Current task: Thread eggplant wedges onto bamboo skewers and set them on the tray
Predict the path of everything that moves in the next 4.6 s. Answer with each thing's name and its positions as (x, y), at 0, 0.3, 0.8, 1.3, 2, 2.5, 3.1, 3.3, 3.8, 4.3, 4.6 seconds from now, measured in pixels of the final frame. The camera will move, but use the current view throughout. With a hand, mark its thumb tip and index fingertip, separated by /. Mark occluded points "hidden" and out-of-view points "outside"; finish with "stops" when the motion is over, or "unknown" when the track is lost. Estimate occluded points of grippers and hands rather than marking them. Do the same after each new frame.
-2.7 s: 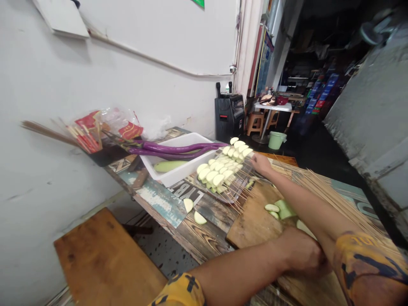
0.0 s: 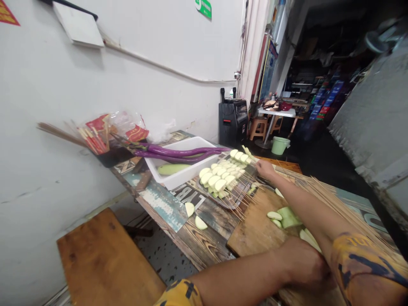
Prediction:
bamboo skewer loaded with eggplant wedges: (249, 154) (248, 154) (242, 156) (243, 154) (239, 156) (239, 158) stops
left hand: (330, 281)/(314, 273) (328, 281)/(314, 273) (339, 285)/(318, 273) (327, 282)/(315, 273) (338, 284)/(315, 272) (336, 281)/(314, 271) (330, 274)/(314, 269) stops
right hand: (257, 165)/(256, 168) (257, 164)/(255, 167) (251, 168)/(251, 170) (251, 165)/(252, 169) (251, 166)/(250, 170) (246, 172)/(247, 173) (358, 222)/(358, 218) (357, 232)/(357, 236) (354, 229)/(353, 232) (359, 232)/(354, 228) (360, 230)/(353, 227)

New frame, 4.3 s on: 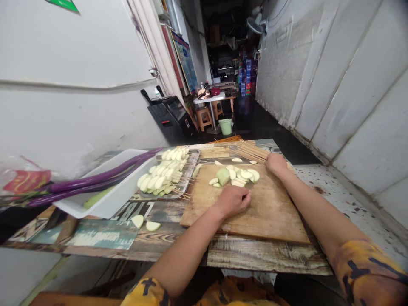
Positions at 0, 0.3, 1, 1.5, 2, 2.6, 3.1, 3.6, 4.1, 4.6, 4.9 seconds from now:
thin bamboo skewer: hidden (254, 151) (262, 140) (269, 139) (268, 138) (246, 157) (235, 157) (232, 161) stops
left hand: (250, 195)/(244, 201) (250, 195)/(245, 201) (250, 195)/(244, 201) (250, 195)/(245, 202) (224, 173)/(222, 164) (229, 179)/(227, 170) (223, 177)/(224, 176) (226, 178)/(224, 172) (223, 175)/(225, 176) unknown
right hand: (269, 161)/(268, 160) (268, 159)/(266, 159) (260, 168)/(258, 166) (260, 168)/(257, 167) (258, 163)/(256, 155) (248, 170)/(243, 167) (247, 172)/(241, 166) (245, 175)/(238, 169) stops

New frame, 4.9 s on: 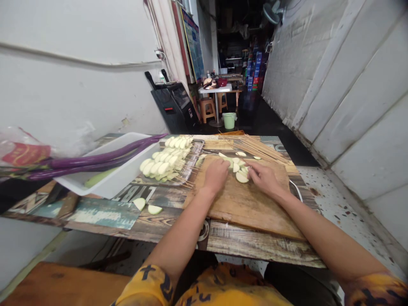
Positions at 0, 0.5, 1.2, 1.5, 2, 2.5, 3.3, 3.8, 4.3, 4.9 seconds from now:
thin bamboo skewer: (236, 154) (235, 154) (240, 157) (239, 156) (244, 148) (236, 158) (233, 176) stops
pale half-moon eggplant wedge: hidden hidden hidden hidden (226, 160) (220, 154) (218, 156) (220, 156) stops
left hand: (228, 170)/(230, 168) (227, 169)/(231, 168) (226, 169)/(230, 170) (225, 170)/(232, 166) (226, 168)/(226, 165) (217, 152)/(217, 153) (215, 153)/(215, 154) (218, 153)/(217, 156) stops
right hand: (250, 169)/(243, 165) (250, 170)/(243, 167) (253, 167)/(246, 165) (254, 166)/(247, 165) (255, 162)/(250, 157) (251, 169)/(243, 163) (246, 187)/(239, 186) stops

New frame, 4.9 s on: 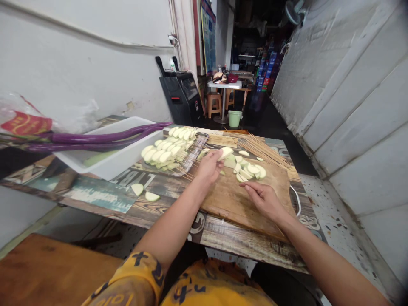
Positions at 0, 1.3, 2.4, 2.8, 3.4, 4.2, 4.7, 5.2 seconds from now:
thin bamboo skewer: (235, 174) (243, 172) (260, 166) (254, 167) (240, 169) (237, 171) stops
pale half-moon eggplant wedge: (226, 153) (238, 158) (260, 156) (253, 160) (241, 168) (239, 173) stops
pale half-moon eggplant wedge: hidden hidden hidden (226, 155) (220, 150) (218, 149) (217, 149) (221, 150)
left hand: (224, 150)/(221, 152) (238, 156)/(235, 159) (228, 165)/(232, 162) (230, 158)/(230, 153) (218, 147)/(219, 149) (217, 144)/(214, 150) (216, 144)/(214, 150) (219, 144)/(218, 148)
right hand: (246, 187)/(238, 186) (248, 186)/(243, 189) (259, 171)/(255, 176) (254, 174)/(248, 179) (248, 184)/(242, 185) (249, 189)/(242, 190) (248, 191)/(241, 191) (249, 190)/(243, 193)

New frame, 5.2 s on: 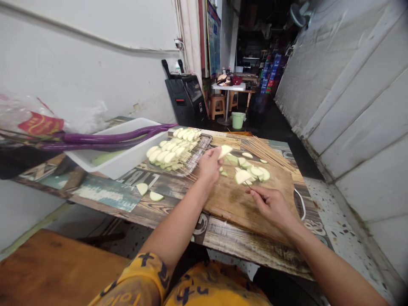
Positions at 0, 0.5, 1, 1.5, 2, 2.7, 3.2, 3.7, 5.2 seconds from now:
thin bamboo skewer: (240, 173) (241, 173) (241, 172) (240, 173) (241, 173) (242, 171) (243, 171) (243, 171) (247, 168)
pale half-moon eggplant wedge: (243, 177) (244, 176) (244, 174) (240, 175) (242, 175) (244, 173) (245, 173) (244, 171) (249, 170)
pale half-moon eggplant wedge: (225, 151) (230, 153) (231, 154) (229, 153) (232, 153) (232, 153) (233, 154) (237, 157) (242, 159)
left hand: (223, 146)/(221, 150) (229, 150)/(227, 153) (230, 152)/(228, 153) (227, 150)/(226, 153) (231, 151)/(230, 152) (230, 150)/(229, 152) (232, 152)/(232, 152) (236, 155)/(237, 158) (248, 162)/(252, 167)

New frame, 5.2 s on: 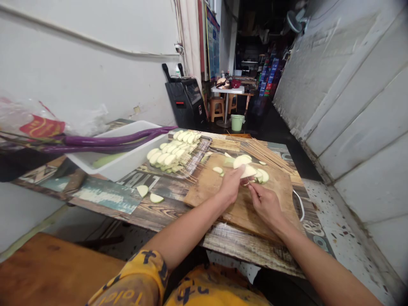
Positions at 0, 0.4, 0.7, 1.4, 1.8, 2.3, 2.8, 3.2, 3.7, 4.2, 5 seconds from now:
thin bamboo skewer: (247, 170) (250, 168) (240, 174) (240, 175) (259, 164) (258, 165) (255, 165) (238, 174) stops
pale half-moon eggplant wedge: (249, 172) (254, 176) (245, 181) (242, 177) (260, 165) (259, 166) (256, 166) (240, 177) stops
pale half-moon eggplant wedge: (242, 161) (245, 157) (235, 164) (238, 166) (256, 155) (256, 155) (252, 157) (233, 168) stops
pale half-moon eggplant wedge: hidden hidden hidden hidden hidden hidden hidden (224, 152) (217, 150) (214, 148) (213, 147)
left hand: (247, 164)/(252, 169) (252, 168)/(257, 172) (230, 153)/(237, 155) (235, 156)/(240, 159) (228, 159)/(232, 153) (229, 169)/(234, 164) unknown
right hand: (251, 189)/(246, 189) (255, 183)/(251, 190) (247, 190)/(244, 195) (246, 192)/(242, 197) (260, 181)/(254, 184) (260, 180)/(254, 184) (258, 181)/(252, 185) (249, 191)/(245, 197) (249, 193)/(243, 191) stops

